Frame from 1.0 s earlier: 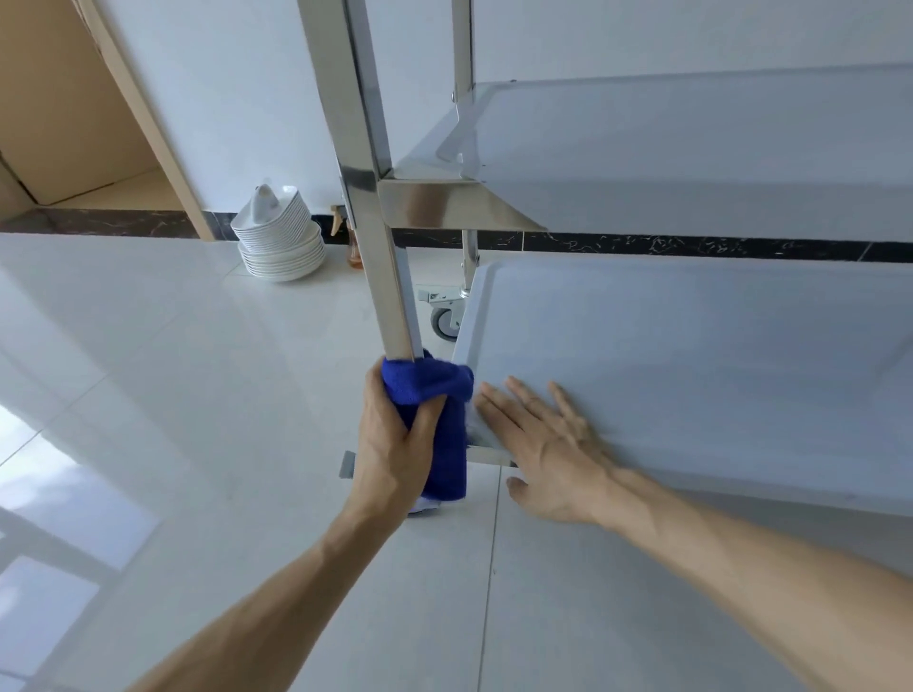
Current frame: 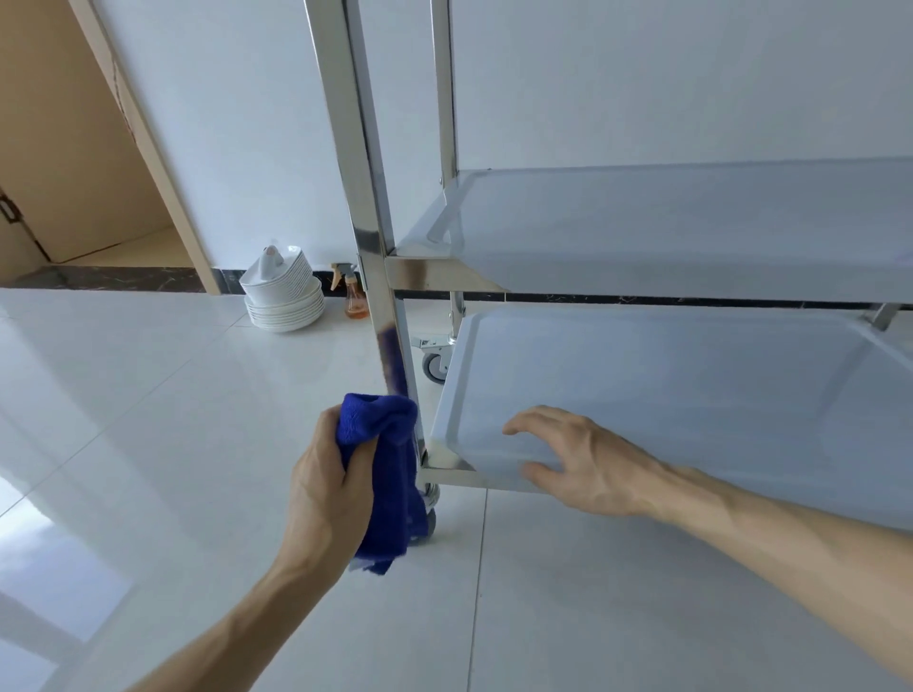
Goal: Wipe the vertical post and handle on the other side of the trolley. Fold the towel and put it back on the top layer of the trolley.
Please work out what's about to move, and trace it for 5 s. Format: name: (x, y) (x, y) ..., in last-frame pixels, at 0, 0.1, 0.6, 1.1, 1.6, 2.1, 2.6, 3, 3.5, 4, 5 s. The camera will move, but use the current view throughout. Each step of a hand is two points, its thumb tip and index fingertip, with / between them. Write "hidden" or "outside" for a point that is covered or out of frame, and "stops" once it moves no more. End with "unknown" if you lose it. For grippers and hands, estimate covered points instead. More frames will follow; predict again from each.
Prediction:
blue towel: (384, 475) (401, 479) (498, 436) (632, 338) (618, 133) (618, 133) (618, 133) (618, 133) (618, 133) (618, 133) (647, 100)
three-tier steel trolley: (663, 250) (663, 250) (663, 250) (663, 250) (663, 250) (737, 212) (690, 155) (656, 124) (642, 100) (658, 76) (668, 12)
left hand: (367, 433)/(383, 424) (379, 431)/(398, 424) (579, 244)/(629, 197) unknown
right hand: (524, 460)/(505, 429) (554, 461)/(531, 434) (787, 353)/(740, 337) unknown

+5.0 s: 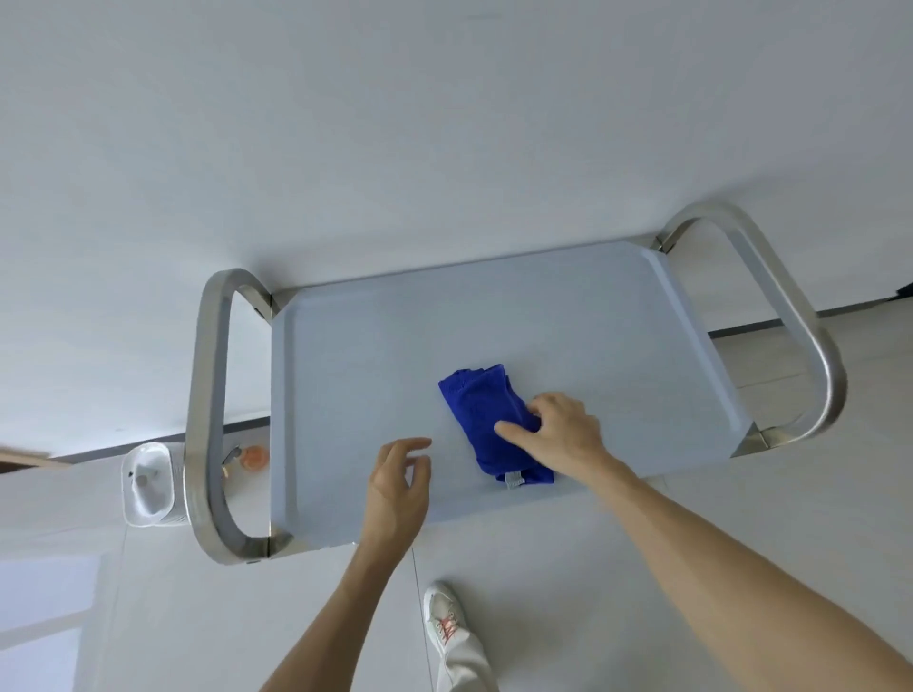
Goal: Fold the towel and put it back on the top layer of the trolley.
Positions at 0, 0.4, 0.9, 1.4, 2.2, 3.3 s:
blue towel: (494, 422) (482, 415) (423, 406) (411, 358) (360, 365) (268, 366)
left hand: (420, 461)/(429, 446) (426, 420)/(448, 434) (398, 359)/(453, 361) (321, 307)/(366, 308) (160, 291)/(238, 310) (25, 350)/(54, 342)
right hand: (501, 424)/(530, 428) (504, 422)/(509, 419) (475, 412)/(458, 397) (477, 313)/(472, 290) (435, 295)/(446, 328) (286, 291)/(276, 301)

